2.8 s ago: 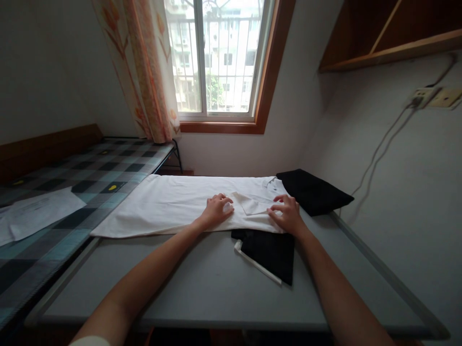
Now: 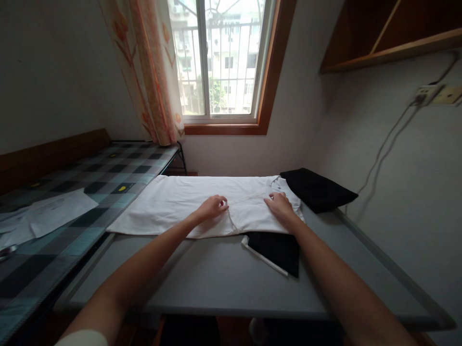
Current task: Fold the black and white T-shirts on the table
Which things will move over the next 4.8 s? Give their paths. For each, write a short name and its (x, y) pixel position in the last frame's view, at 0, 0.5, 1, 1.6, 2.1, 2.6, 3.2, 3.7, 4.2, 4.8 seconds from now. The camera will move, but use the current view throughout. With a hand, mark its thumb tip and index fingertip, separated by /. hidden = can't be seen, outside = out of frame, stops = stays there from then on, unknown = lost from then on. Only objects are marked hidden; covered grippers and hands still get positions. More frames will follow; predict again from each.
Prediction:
left hand: (227, 206)/(227, 204) (227, 202)/(232, 200) (228, 201)/(231, 201) (252, 223)/(257, 217) (251, 224)/(257, 217) (251, 224)/(257, 217) (251, 223)/(256, 217) (255, 229)/(260, 227) (238, 227)/(245, 226) (128, 223)/(134, 223)
right hand: (266, 199)/(269, 197) (261, 192)/(260, 191) (275, 203)/(277, 206) (283, 211)/(292, 218) (294, 217)/(292, 214) (301, 228)/(296, 223) (299, 221)/(299, 222) (301, 218)/(300, 218) stops

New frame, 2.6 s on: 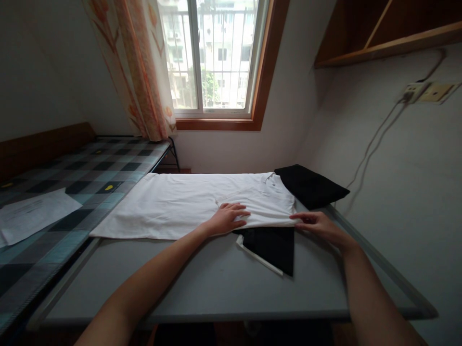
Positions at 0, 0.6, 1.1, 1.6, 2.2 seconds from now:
left hand: (245, 223)/(251, 215) (246, 222)/(251, 216) (250, 228)/(254, 225) (232, 226)/(240, 225) (113, 226)/(121, 225)
right hand: (295, 226)/(290, 220) (294, 219)/(293, 219) (296, 216)/(294, 215) stops

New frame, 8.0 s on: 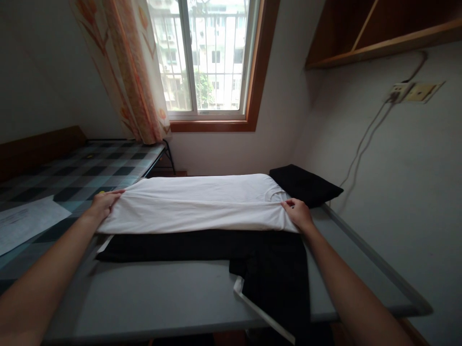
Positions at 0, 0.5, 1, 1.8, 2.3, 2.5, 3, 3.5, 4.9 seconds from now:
white T-shirt: (204, 203) (203, 203) (203, 204) (204, 204) (208, 204) (208, 204) (207, 204) (207, 210) (211, 222)
black Nike T-shirt with white trim: (227, 246) (227, 246) (227, 246) (227, 246) (227, 246) (227, 246) (226, 244) (225, 262) (200, 292)
right hand: (283, 202)/(284, 205) (291, 202)/(295, 211) (293, 214)/(301, 225) (292, 232)/(284, 224) (304, 227)/(292, 221) (303, 226)/(290, 219) (298, 223)/(283, 217) (307, 236)/(288, 230) (242, 202)/(239, 203)

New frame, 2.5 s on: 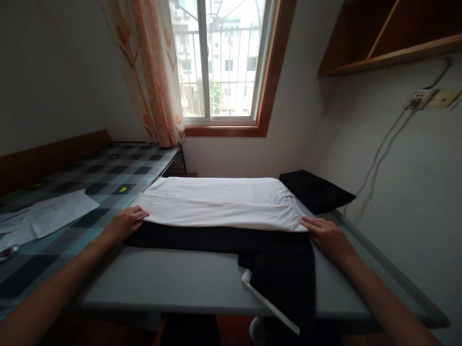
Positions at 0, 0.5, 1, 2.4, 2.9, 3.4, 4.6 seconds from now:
white T-shirt: (219, 203) (219, 203) (218, 208) (221, 220) (221, 223) (216, 224) (219, 227)
black Nike T-shirt with white trim: (235, 241) (235, 240) (234, 257) (229, 281) stops
left hand: (141, 220)/(148, 218) (158, 222)/(175, 209) (150, 236)/(167, 220) (146, 192)/(143, 195) (163, 183)/(160, 184) (159, 181)/(161, 179) (242, 172)/(238, 175)
right hand: (312, 230)/(299, 222) (307, 227)/(291, 220) (315, 239)/(297, 232) (252, 203)/(248, 204) (251, 204)/(248, 203) (252, 206)/(248, 203) (269, 190)/(269, 185)

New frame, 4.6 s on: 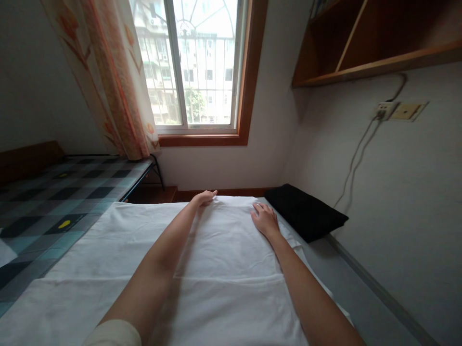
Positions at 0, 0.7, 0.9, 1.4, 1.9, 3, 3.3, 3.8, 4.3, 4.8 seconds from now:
left hand: (221, 191)/(217, 195) (217, 239)/(222, 243) (210, 231)/(213, 229) (216, 210)/(216, 204) (217, 214)/(216, 206) (214, 226)/(217, 213) (214, 220)/(215, 207) (209, 220)/(215, 212) (221, 218)/(224, 219) (211, 215)/(214, 207)
right hand: (253, 212)/(252, 205) (278, 194)/(268, 199) (262, 208)/(264, 209) (262, 214)/(258, 210) unknown

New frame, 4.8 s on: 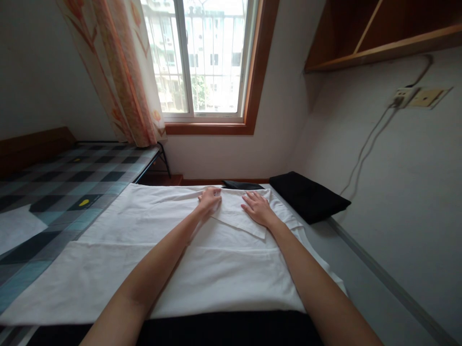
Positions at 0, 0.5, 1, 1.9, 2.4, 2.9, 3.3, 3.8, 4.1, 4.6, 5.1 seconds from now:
white T-shirt: (200, 245) (200, 245) (200, 244) (201, 244) (201, 245) (201, 243) (198, 243) (195, 246) (195, 254) (191, 256) (190, 258)
left hand: (219, 198)/(221, 191) (219, 197)/(222, 190) (237, 209)/(237, 198) (153, 190)/(157, 188) (141, 188)/(145, 188) (128, 188)/(129, 189) (118, 186)/(120, 186) (103, 198)/(106, 197) (86, 228)/(93, 228) (70, 239)/(82, 237) (64, 250)/(77, 247)
right hand: (243, 205)/(242, 197) (242, 205)/(242, 196) (246, 202)/(250, 193) (252, 201)/(255, 192) (252, 201)/(255, 192) (252, 201)/(255, 192) (264, 193)/(261, 189) (275, 192)/(272, 191) (291, 227)/(287, 226) (299, 233)/(297, 232) (303, 243)/(300, 245)

